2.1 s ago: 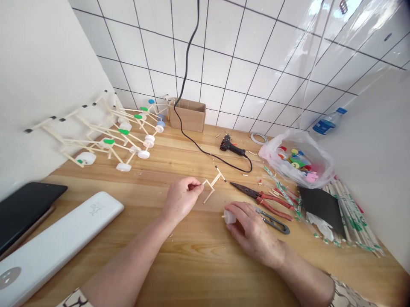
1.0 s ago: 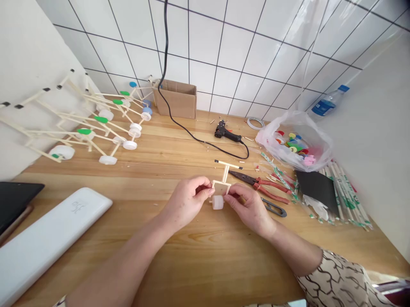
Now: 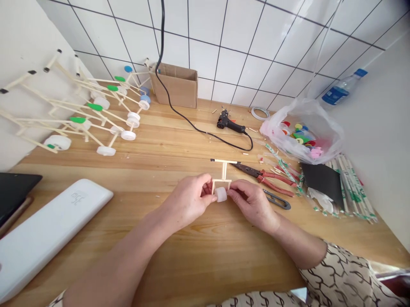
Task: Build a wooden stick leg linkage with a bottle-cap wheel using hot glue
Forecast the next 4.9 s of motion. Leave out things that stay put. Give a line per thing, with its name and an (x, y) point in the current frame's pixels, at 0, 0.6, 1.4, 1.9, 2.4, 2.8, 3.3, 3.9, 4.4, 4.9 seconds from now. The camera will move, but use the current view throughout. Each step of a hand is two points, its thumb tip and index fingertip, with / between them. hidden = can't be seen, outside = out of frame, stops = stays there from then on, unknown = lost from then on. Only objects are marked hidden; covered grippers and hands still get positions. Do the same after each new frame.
right hand: (228, 190)/(225, 195) (229, 190)/(227, 197) (229, 191)/(233, 199) (229, 191)/(230, 197) (229, 192)/(230, 197) (229, 192)/(229, 196) (230, 192)/(229, 197) (230, 193)/(231, 197) (230, 192)/(234, 199) (231, 192)/(233, 201)

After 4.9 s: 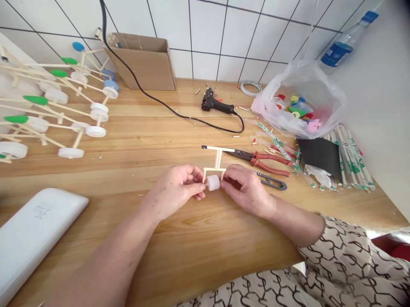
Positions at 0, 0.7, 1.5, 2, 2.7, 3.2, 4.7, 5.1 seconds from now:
wooden stick fork with handlebar: (217, 166) (216, 162) (219, 159) (217, 161) (216, 159) (218, 156) (214, 150) (214, 149)
white bottle-cap wheel with axle: (213, 182) (216, 182) (216, 181) (215, 182) (216, 179) (216, 177) (216, 172) (215, 172)
left hand: (208, 186)/(204, 184) (208, 182)/(205, 182) (209, 185)/(205, 185) (209, 179)/(207, 183) (209, 179)/(204, 182) (208, 177)/(203, 179) (209, 173)/(204, 175) (209, 173)/(204, 175)
right hand: (221, 181)/(225, 189) (224, 180)/(229, 188) (223, 179)/(229, 186) (224, 180)/(228, 187) (224, 177)/(227, 185) (224, 176)/(227, 183) (224, 172)/(217, 175) (226, 171)/(220, 175)

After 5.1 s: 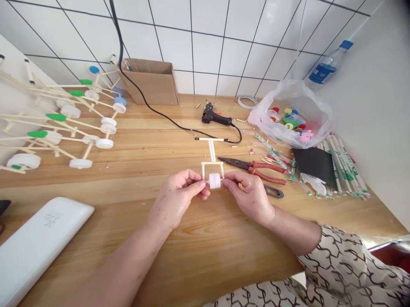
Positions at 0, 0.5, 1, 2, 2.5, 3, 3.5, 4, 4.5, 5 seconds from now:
wooden stick fork with handlebar: (213, 159) (212, 159) (211, 158) (207, 165) (203, 175) (198, 184) (193, 176) (193, 177) (195, 178) (195, 175)
white bottle-cap wheel with axle: (215, 181) (215, 180) (216, 179) (222, 183) (222, 190) (220, 196) (216, 188) (216, 190) (218, 191) (219, 191)
left hand: (208, 182)/(204, 184) (209, 182)/(206, 183) (211, 183)/(207, 183) (220, 193)/(211, 196) (220, 202)/(219, 175) (217, 214)/(224, 184) (212, 204)/(220, 178) (212, 208)/(220, 181) (213, 211)/(222, 184) (216, 213)/(224, 184)
right hand: (224, 180)/(219, 183) (224, 178)/(219, 180) (225, 178)/(217, 182) (216, 193)/(219, 179) (217, 200)/(216, 185) (214, 209)/(214, 192) (216, 207)/(218, 185) (217, 205)/(219, 188) (223, 200)/(218, 188) (226, 204)/(219, 191)

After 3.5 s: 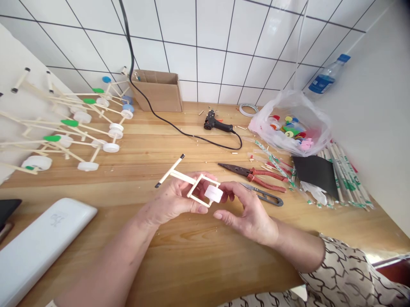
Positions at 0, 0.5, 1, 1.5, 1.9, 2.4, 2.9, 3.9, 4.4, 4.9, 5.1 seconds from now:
wooden stick fork with handlebar: (192, 182) (192, 182) (192, 185) (193, 184) (207, 187) (205, 179) (201, 172) (184, 163) stops
white bottle-cap wheel with axle: (214, 194) (214, 196) (216, 197) (217, 197) (222, 200) (219, 195) (218, 196) (223, 197) (224, 199) (218, 191) (218, 189)
left hand: (210, 210)/(218, 184) (210, 214)/(219, 187) (211, 217)/(220, 190) (213, 219)/(222, 190) (220, 218)/(230, 192) (215, 209)/(225, 188) (213, 196)/(216, 183) (211, 184)/(205, 185) (230, 199)/(233, 190) (220, 186)/(223, 184) (219, 185)/(223, 183)
right hand: (214, 213)/(216, 191) (215, 211)/(218, 193) (221, 206)/(217, 193) (223, 210)/(217, 197) (228, 199)/(218, 193) (221, 194)/(216, 190) (220, 196)/(217, 192) (223, 201)/(224, 190) (227, 211)/(228, 193) (262, 177)/(260, 175) (264, 180)/(261, 175)

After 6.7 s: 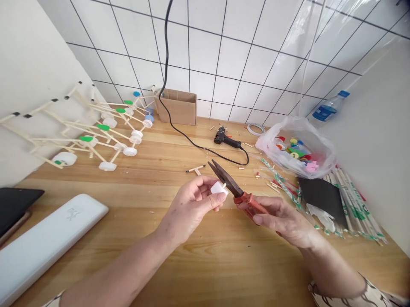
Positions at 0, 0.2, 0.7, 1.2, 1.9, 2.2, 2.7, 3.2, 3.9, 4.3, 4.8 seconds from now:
red-handled pliers: (242, 199) (241, 199) (241, 199) (240, 199) (240, 200) (242, 203) (243, 206) (243, 206) (246, 201) (246, 201) (257, 188)
left hand: (227, 193)/(222, 188) (228, 194)/(222, 188) (227, 195)/(222, 191) (226, 194)/(220, 190) (227, 194)/(221, 191) (228, 198)/(224, 192) (230, 200)/(226, 194) (229, 198)/(225, 190) (221, 187)/(227, 194) (221, 187)/(227, 196) (225, 188)/(230, 190)
right hand: (254, 220)/(240, 205) (252, 221)/(237, 203) (249, 219)/(237, 207) (248, 221)/(237, 210) (244, 220)/(241, 197) (247, 221)/(238, 204) (256, 226)/(244, 217) (253, 227)/(243, 219) (254, 223)/(238, 196) (252, 215)/(241, 201) (255, 198)/(253, 195)

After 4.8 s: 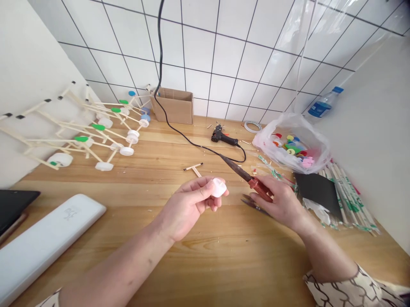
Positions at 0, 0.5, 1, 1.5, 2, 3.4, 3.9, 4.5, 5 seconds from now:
white bottle-cap wheel with axle: (218, 188) (220, 189) (217, 187) (221, 192) (225, 201) (223, 195) (229, 206) (234, 204) (235, 206)
dark thread snips: (254, 204) (254, 204) (258, 204) (250, 200) (242, 207) (252, 192) (261, 196) stops
left hand: (221, 184)/(226, 186) (224, 189)/(225, 185) (223, 189)/(220, 183) (227, 193)/(224, 188) (233, 209)/(229, 196) (232, 205)/(225, 191) (237, 215)/(234, 203) (234, 213)/(236, 199) (235, 216)/(240, 200)
right hand: (252, 193)/(250, 191) (259, 194)/(261, 183) (260, 207)/(260, 206) (243, 202)/(237, 196) (243, 214)/(233, 211) (252, 193)/(252, 193) (237, 214)/(230, 203) (235, 213)/(231, 202) (244, 216)/(240, 204)

